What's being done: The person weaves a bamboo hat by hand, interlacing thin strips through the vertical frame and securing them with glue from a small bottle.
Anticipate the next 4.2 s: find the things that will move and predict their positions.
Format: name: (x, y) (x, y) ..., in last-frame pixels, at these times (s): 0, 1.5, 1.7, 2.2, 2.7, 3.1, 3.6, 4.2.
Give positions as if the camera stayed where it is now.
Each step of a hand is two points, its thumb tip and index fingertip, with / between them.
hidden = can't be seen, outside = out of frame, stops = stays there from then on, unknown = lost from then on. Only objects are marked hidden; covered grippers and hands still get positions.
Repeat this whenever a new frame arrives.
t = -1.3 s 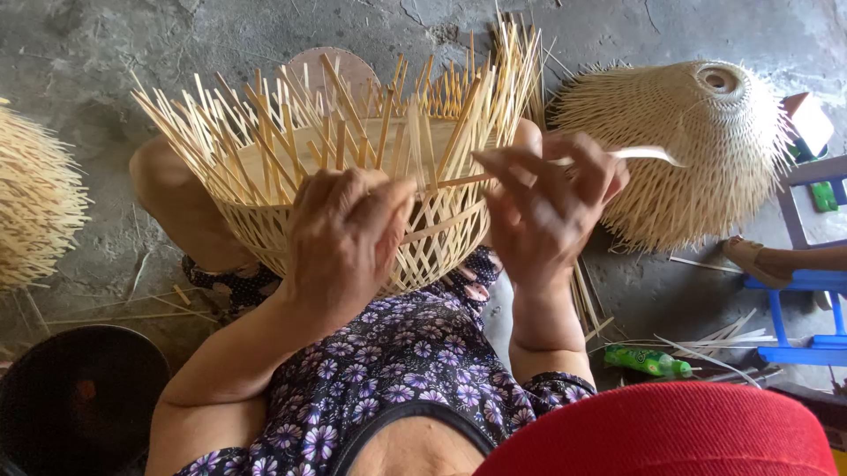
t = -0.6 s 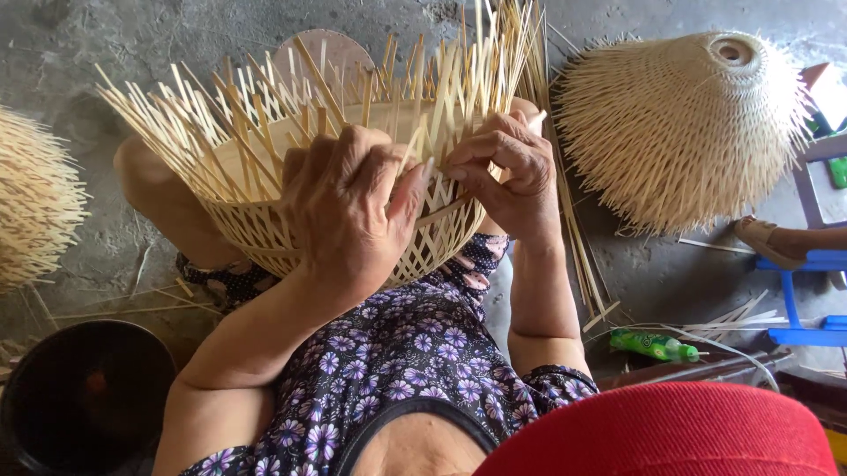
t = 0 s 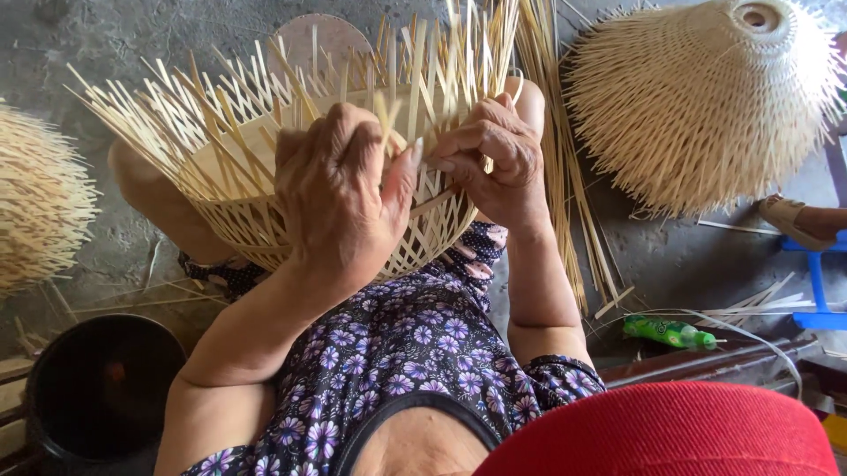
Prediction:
unfinished woven bamboo hat frame: (337, 161) (329, 157) (334, 162) (334, 162) (325, 167) (324, 166) (324, 167) (314, 177)
long thin bamboo weaving strip: (457, 156) (453, 146) (449, 148) (440, 157) (432, 156) stops
left hand: (419, 138)/(392, 148) (395, 216)/(349, 178) (420, 212)/(377, 174) (424, 219)/(372, 169) (402, 273)/(325, 209) (370, 262)/(319, 188) (366, 275)/(316, 220) (376, 263)/(369, 248)
right hand: (430, 160)/(440, 154) (412, 194)/(397, 181) (446, 161)/(449, 139) (433, 160)/(441, 156) (427, 157)/(439, 150) (426, 157)/(439, 149) (426, 158)/(439, 152) (423, 149)/(431, 153)

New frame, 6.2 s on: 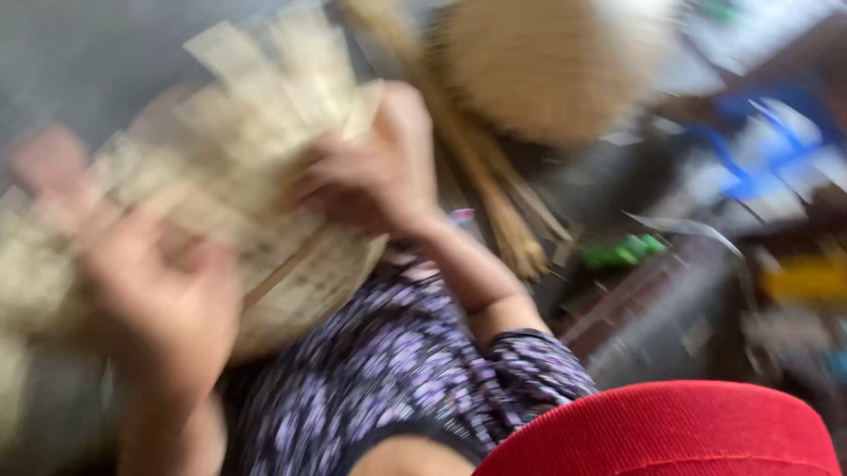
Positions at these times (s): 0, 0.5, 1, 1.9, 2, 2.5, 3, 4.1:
unfinished woven bamboo hat frame: (218, 218) (130, 283) (127, 282) (105, 309) (112, 308) (155, 287) (150, 301) (116, 306)
long thin bamboo weaving strip: hidden (214, 241) (201, 246) (156, 281) (161, 282) (218, 250) (218, 250) (335, 181)
left hand: (210, 249)/(192, 227) (173, 250)/(131, 240) (198, 230)/(139, 219) (115, 330)/(34, 333) (141, 319)/(70, 324) outside outside (193, 292)/(155, 282)
right hand: (319, 179)/(297, 180) (250, 220)/(257, 218) (235, 241)/(242, 224) (222, 249)/(214, 235) (224, 247)/(220, 234) (364, 158)/(360, 166) (344, 188)/(320, 150) (213, 234)/(215, 203)

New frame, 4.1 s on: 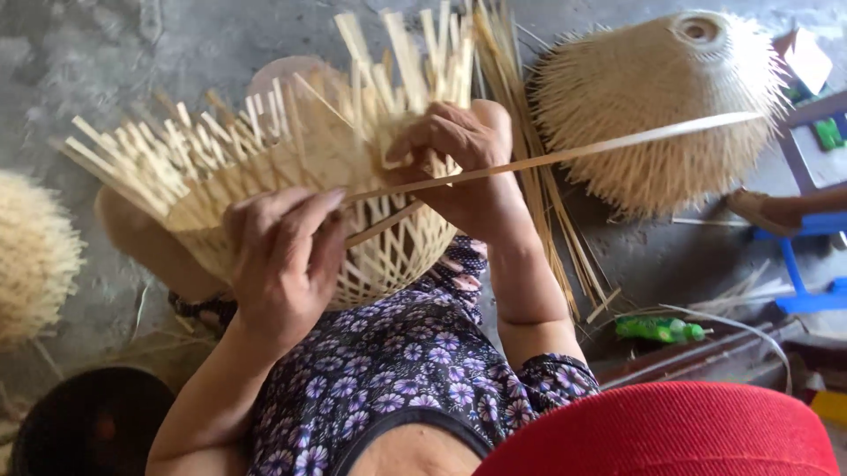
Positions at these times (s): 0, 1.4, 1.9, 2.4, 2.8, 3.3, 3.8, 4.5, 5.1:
unfinished woven bamboo hat frame: (304, 198) (365, 178) (356, 181) (361, 182) (354, 169) (333, 172) (351, 171) (363, 173) (345, 169)
long thin bamboo weaving strip: (543, 160) (471, 158) (463, 158) (473, 167) (507, 159) (519, 170) (492, 168) (493, 175) (544, 173)
left hand: (342, 214)/(328, 192) (284, 246)/(280, 220) (275, 242)/(274, 221) (287, 243)/(280, 221) (316, 239)/(313, 223) (304, 243)/(302, 224) (259, 231)/(257, 213) (300, 234)/(293, 221) (314, 224)/(313, 219)
right hand: (382, 170)/(396, 144) (391, 221)/(388, 182) (396, 205)/(392, 169) (385, 223)/(380, 179) (383, 218)/(377, 184) (388, 202)/(388, 179) (406, 202)/(397, 182) (386, 197)/(380, 164) (396, 161)/(412, 146)

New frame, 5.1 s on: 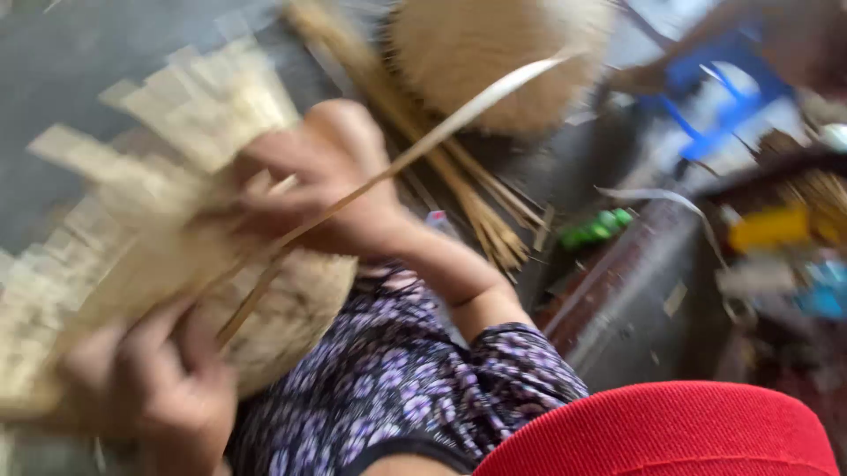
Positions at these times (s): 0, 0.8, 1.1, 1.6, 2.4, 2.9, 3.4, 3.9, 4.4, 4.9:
unfinished woven bamboo hat frame: (179, 258) (118, 317) (120, 319) (124, 319) (116, 317) (109, 319) (187, 259) (237, 266) (237, 270) (223, 270)
long thin bamboo weaving strip: (384, 175) (377, 203) (378, 210) (365, 202) (396, 214) (383, 188) (418, 170) (448, 231) (408, 218) (417, 241)
left hand: (187, 319)/(181, 316) (212, 296)/(177, 293) (211, 300)/(180, 296) (209, 298)/(179, 298) (209, 298)/(176, 295) (203, 299)/(171, 293) (207, 320)/(194, 318) (233, 305)/(219, 298) (235, 312)/(216, 297) (204, 329)/(183, 324)
right hand: (246, 217)/(253, 196) (203, 263)/(174, 233) (206, 244)/(211, 229) (203, 250)/(183, 221) (196, 238)/(159, 215) (179, 256)/(182, 232) (232, 270)/(186, 226) (215, 310)/(212, 270) (212, 316)/(177, 284) (225, 311)/(197, 300)

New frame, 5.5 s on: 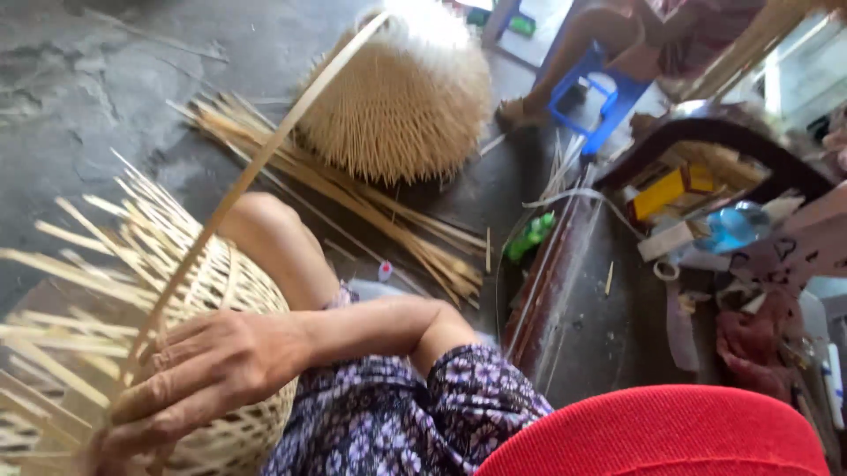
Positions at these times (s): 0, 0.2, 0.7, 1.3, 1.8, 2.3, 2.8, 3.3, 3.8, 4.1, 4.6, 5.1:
unfinished woven bamboo hat frame: (119, 364) (132, 336) (133, 341) (139, 334) (131, 337) (88, 354) (5, 446) outside (2, 471) outside (16, 458) outside
long thin bamboo weaving strip: (238, 189) (209, 174) (207, 220) (209, 224) (201, 226) (198, 230) (152, 285) (137, 330) (127, 344) (130, 316) (155, 295) (129, 316)
left hand: (108, 368)/(80, 390) (116, 368)/(91, 387) (116, 364)/(97, 382) (119, 368)/(107, 385) (121, 372)/(115, 390) (92, 407)/(95, 431) outside (100, 424)/(30, 457) (34, 418)/(19, 467) (45, 427)/(1, 470) (57, 416)/(14, 456) (52, 422)/(6, 469)
right hand: (172, 426)/(134, 435) (165, 396)/(122, 409) (150, 382)/(102, 393) (146, 366)/(132, 350) (152, 367)/(131, 356) (156, 356)/(120, 345) (142, 348)/(118, 345) (125, 365)/(118, 357) (115, 366)/(112, 363) (160, 420)/(169, 399) (196, 407)/(175, 421) (218, 369)/(194, 353)

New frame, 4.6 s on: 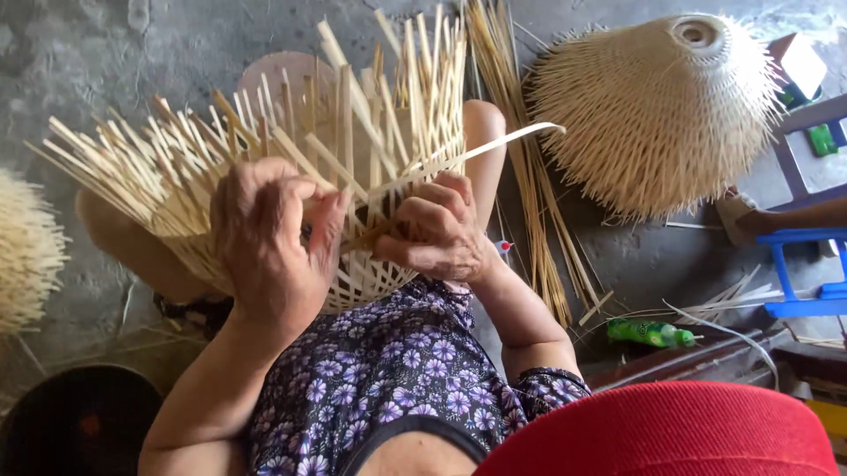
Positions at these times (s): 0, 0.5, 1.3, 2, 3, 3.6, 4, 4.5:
unfinished woven bamboo hat frame: (298, 198) (288, 194) (298, 195) (298, 199) (322, 191) (378, 178) (372, 173) (294, 191)
long thin bamboo weaving strip: (457, 159) (444, 160) (453, 161) (439, 165) (450, 150) (475, 150) (488, 142) (427, 161)
left hand: (346, 191)/(311, 196) (345, 192)/(308, 200) (346, 195)/(309, 207) (366, 230)/(318, 213) (361, 180)/(335, 192) (348, 208)/(326, 198) (327, 242)/(301, 222) (267, 203)/(240, 193)
right hand: (377, 257)/(378, 254) (428, 241)/(439, 217) (400, 254)/(406, 255) (386, 191)/(409, 180) (400, 193)/(409, 176) (398, 208)/(396, 192) (411, 197)/(411, 182) (396, 179)/(416, 171)

